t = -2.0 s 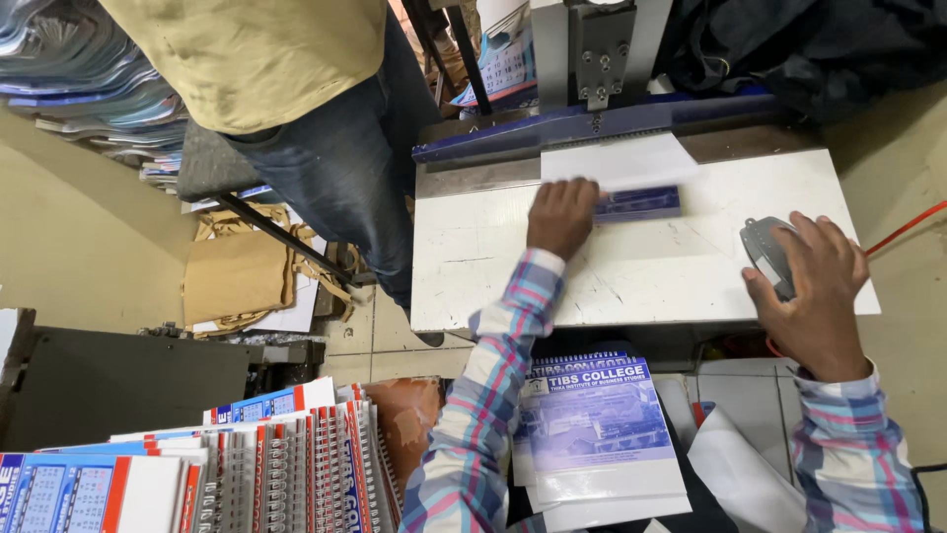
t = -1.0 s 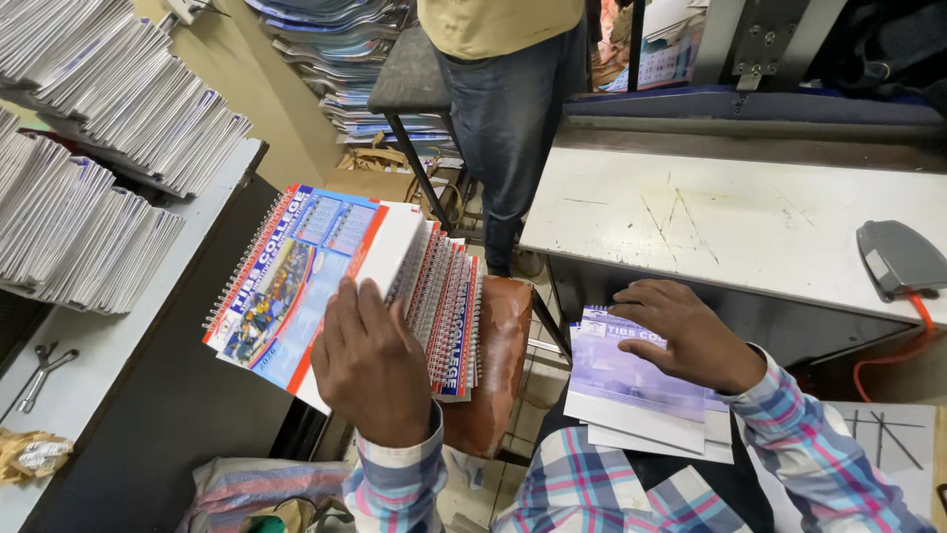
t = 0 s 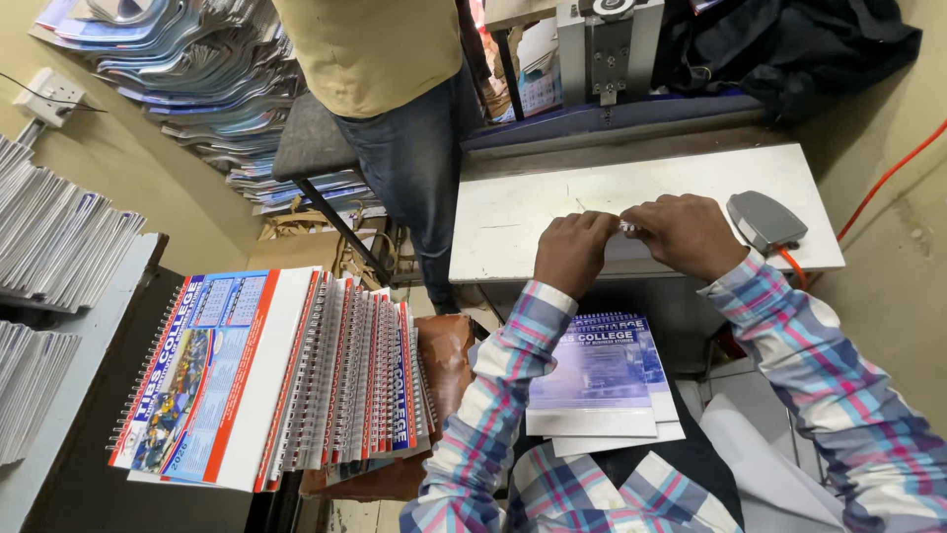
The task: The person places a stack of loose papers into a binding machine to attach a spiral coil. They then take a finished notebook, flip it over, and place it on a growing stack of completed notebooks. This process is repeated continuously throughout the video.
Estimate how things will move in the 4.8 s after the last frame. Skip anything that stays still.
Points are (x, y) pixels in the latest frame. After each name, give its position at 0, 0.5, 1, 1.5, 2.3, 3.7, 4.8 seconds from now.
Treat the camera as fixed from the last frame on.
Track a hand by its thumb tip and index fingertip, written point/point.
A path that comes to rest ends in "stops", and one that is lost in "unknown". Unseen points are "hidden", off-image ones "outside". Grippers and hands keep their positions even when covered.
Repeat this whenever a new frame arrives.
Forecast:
spiral-bound desk calendar: (627, 237) (635, 231) (612, 204) (620, 192) (627, 185) (612, 299) (553, 333)
left hand: (612, 235)/(617, 229) (604, 213)/(606, 213) (602, 182)/(614, 169) (604, 167)/(601, 141) (622, 221)/(618, 202) (520, 280)/(514, 255) outside
right hand: (635, 242)/(632, 232) (655, 206)/(653, 203) (618, 144)/(626, 158) (614, 162)/(624, 143) (741, 227)/(749, 213) (641, 287)/(646, 228) (544, 380)/(518, 325)

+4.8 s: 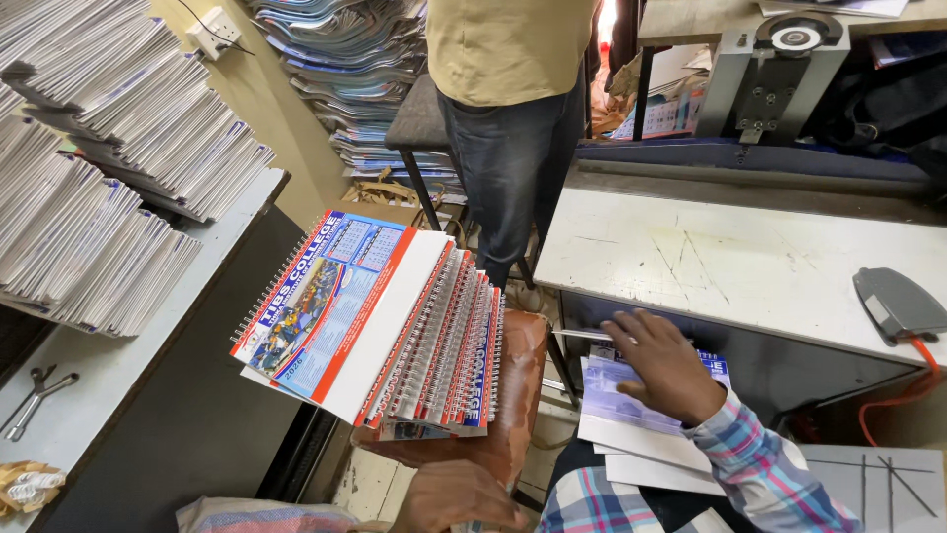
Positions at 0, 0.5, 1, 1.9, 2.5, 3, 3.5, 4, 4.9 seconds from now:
spiral-bound desk calendar: (629, 355) (654, 337) (656, 417) stops
spiral-bound desk calendar: (340, 314) (340, 314) (356, 314) (379, 307) (508, 318) (760, 296) (705, 285) stops
left hand: outside/(516, 531) (345, 513)/(350, 504) (287, 364)/(262, 336) (321, 413)/(292, 405) (470, 437)/(443, 431) (667, 279)/(681, 275) (650, 264)/(661, 250) (666, 259)/(670, 255) (705, 220)/(707, 217)
right hand: (614, 398)/(601, 336) (716, 393)/(706, 369) (678, 495)/(665, 464) (438, 416)/(426, 370) (622, 335)/(603, 299) (828, 329)/(815, 303) (754, 277)/(754, 259) (748, 271)/(751, 256) (746, 231)/(749, 230)

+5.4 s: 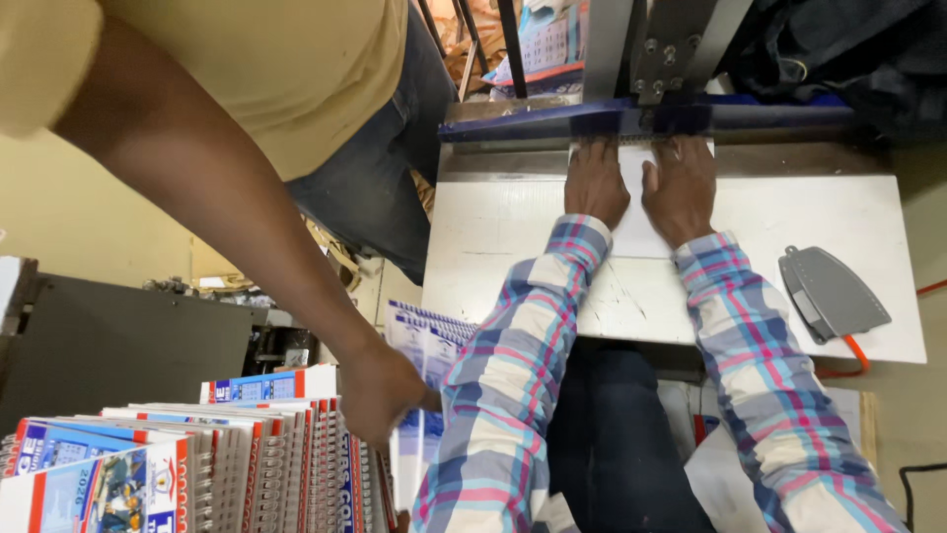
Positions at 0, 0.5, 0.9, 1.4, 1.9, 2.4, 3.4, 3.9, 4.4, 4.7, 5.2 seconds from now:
left hand: (626, 163)/(621, 131) (636, 162)/(624, 129) (630, 188)/(617, 161) (630, 178)/(618, 151) (628, 170)/(618, 142) (629, 164)/(619, 132) (599, 157)/(603, 148) (616, 165)/(615, 138) (636, 247)/(627, 186) (635, 256)/(634, 221) (630, 250)/(634, 218)
right hand: (647, 164)/(655, 151) (641, 173)/(665, 142) (669, 162)/(680, 157) (680, 147)/(686, 153) (663, 166)/(676, 145) (651, 173)/(676, 143) (674, 150)/(679, 165) (657, 162)/(667, 146) (642, 169)/(657, 142) (633, 177)/(650, 147) (806, 271)/(823, 245)

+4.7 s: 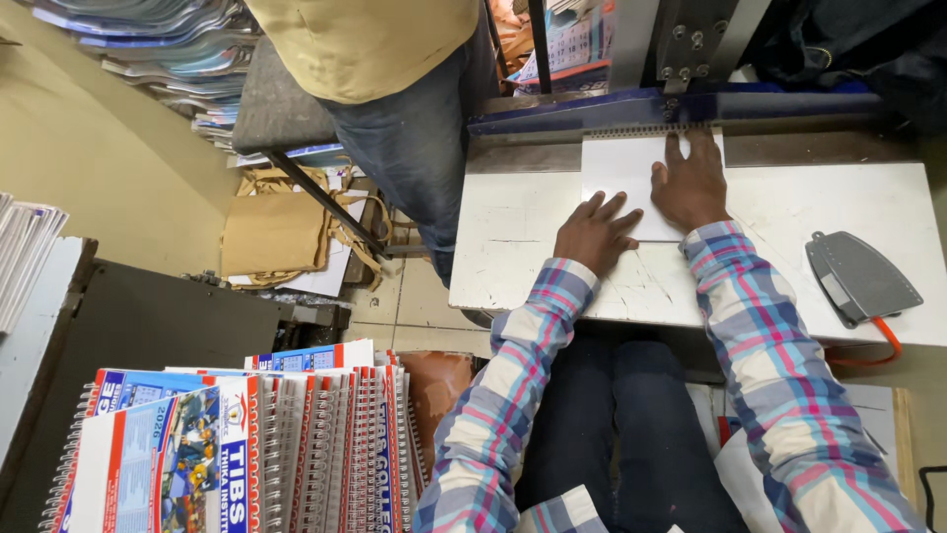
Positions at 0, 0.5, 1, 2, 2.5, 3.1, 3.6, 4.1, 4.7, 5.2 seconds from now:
spiral-bound desk calendar: (648, 185) (661, 174) (655, 181) (679, 275) (637, 447) (631, 460) stops
spiral-bound desk calendar: (170, 462) (170, 462) (170, 462) (170, 462) (170, 462) (175, 462) (213, 503) (695, 386) (662, 284) (653, 292)
left hand: (653, 246)/(653, 212) (649, 240)/(652, 209) (646, 241)/(649, 209) (546, 234)/(558, 249) outside outside outside (650, 435)/(637, 413) (636, 249)/(637, 243) (627, 228)/(634, 233)
right hand: (653, 170)/(669, 142) (824, 260)/(841, 235) (820, 261)/(840, 230) (760, 392)/(759, 370) (659, 451)/(636, 401) outside/(443, 527) outside (773, 399)/(788, 395) (696, 249)/(701, 239) (689, 238)/(691, 241)

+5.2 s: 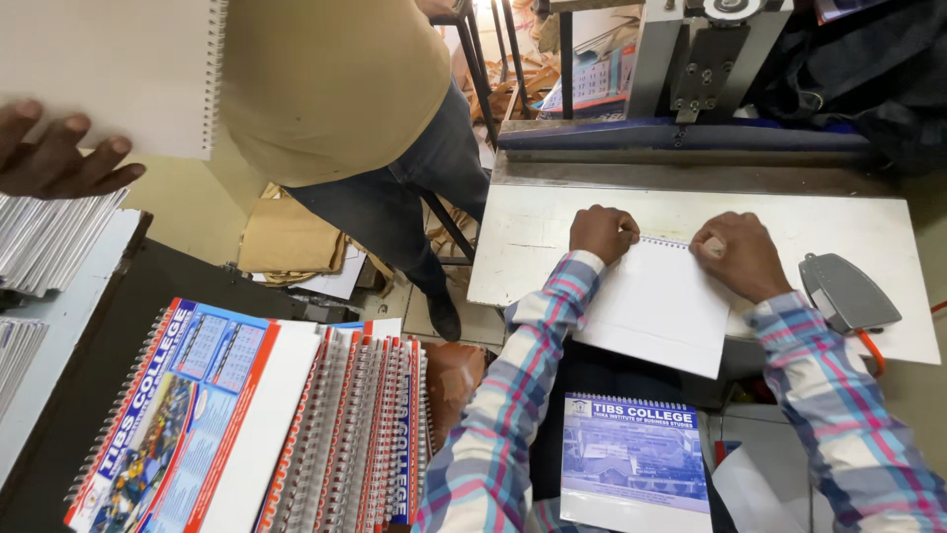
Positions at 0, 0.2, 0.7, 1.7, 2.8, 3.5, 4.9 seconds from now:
spiral-bound desk calendar: (658, 303) (668, 272) (637, 281) (683, 272) (671, 216) (664, 223) (674, 201)
left hand: (638, 239)/(644, 243) (636, 215)/(650, 224) (646, 211)/(656, 213) (659, 202)/(661, 206) (655, 184)/(655, 159) (663, 223)/(652, 192) (670, 252)/(674, 226)
right hand: (695, 251)/(696, 254) (704, 217)/(699, 218) (762, 106)/(678, 74) (716, 216)/(713, 220) (692, 196)/(697, 173) (686, 197)/(677, 175) (749, 328)/(757, 276)

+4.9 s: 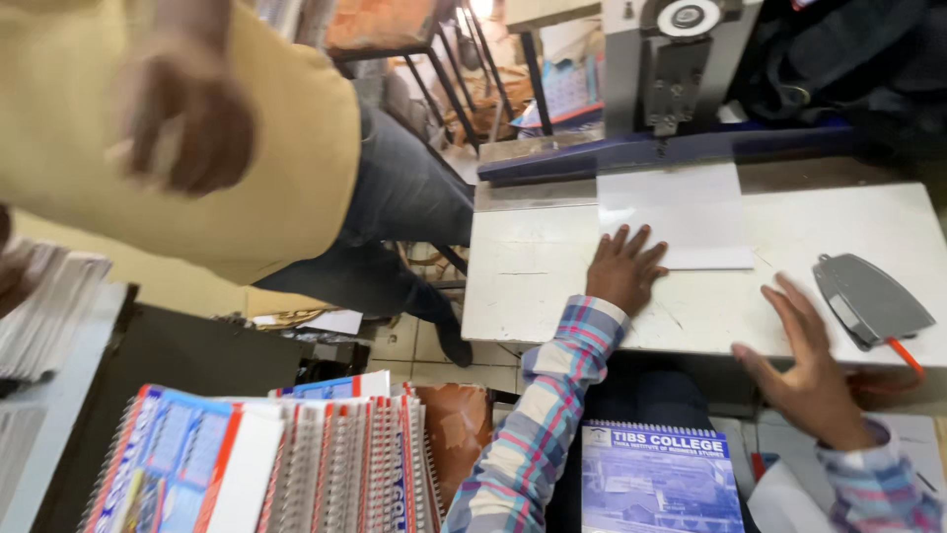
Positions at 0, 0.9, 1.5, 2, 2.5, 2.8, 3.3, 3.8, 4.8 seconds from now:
spiral-bound desk calendar: (673, 218) (687, 344) (656, 480) (654, 467) stops
spiral-bound desk calendar: (185, 466) (185, 466) (204, 468) (582, 381) (674, 294) (669, 285) (694, 308) (668, 325) (670, 227)
left hand: (673, 274)/(674, 247) (604, 304)/(587, 329) outside outside (655, 307)/(647, 292) (624, 297)/(628, 293) (630, 283)/(632, 290) (626, 260)/(628, 260) (649, 203)/(634, 175)
right hand: (766, 356)/(768, 297) (789, 531)/(775, 488) (664, 517)/(642, 458) outside/(615, 423) (701, 316)/(692, 306) (693, 304)/(693, 290) (728, 299)/(735, 292) (698, 261)/(699, 264) (658, 204)/(669, 184)

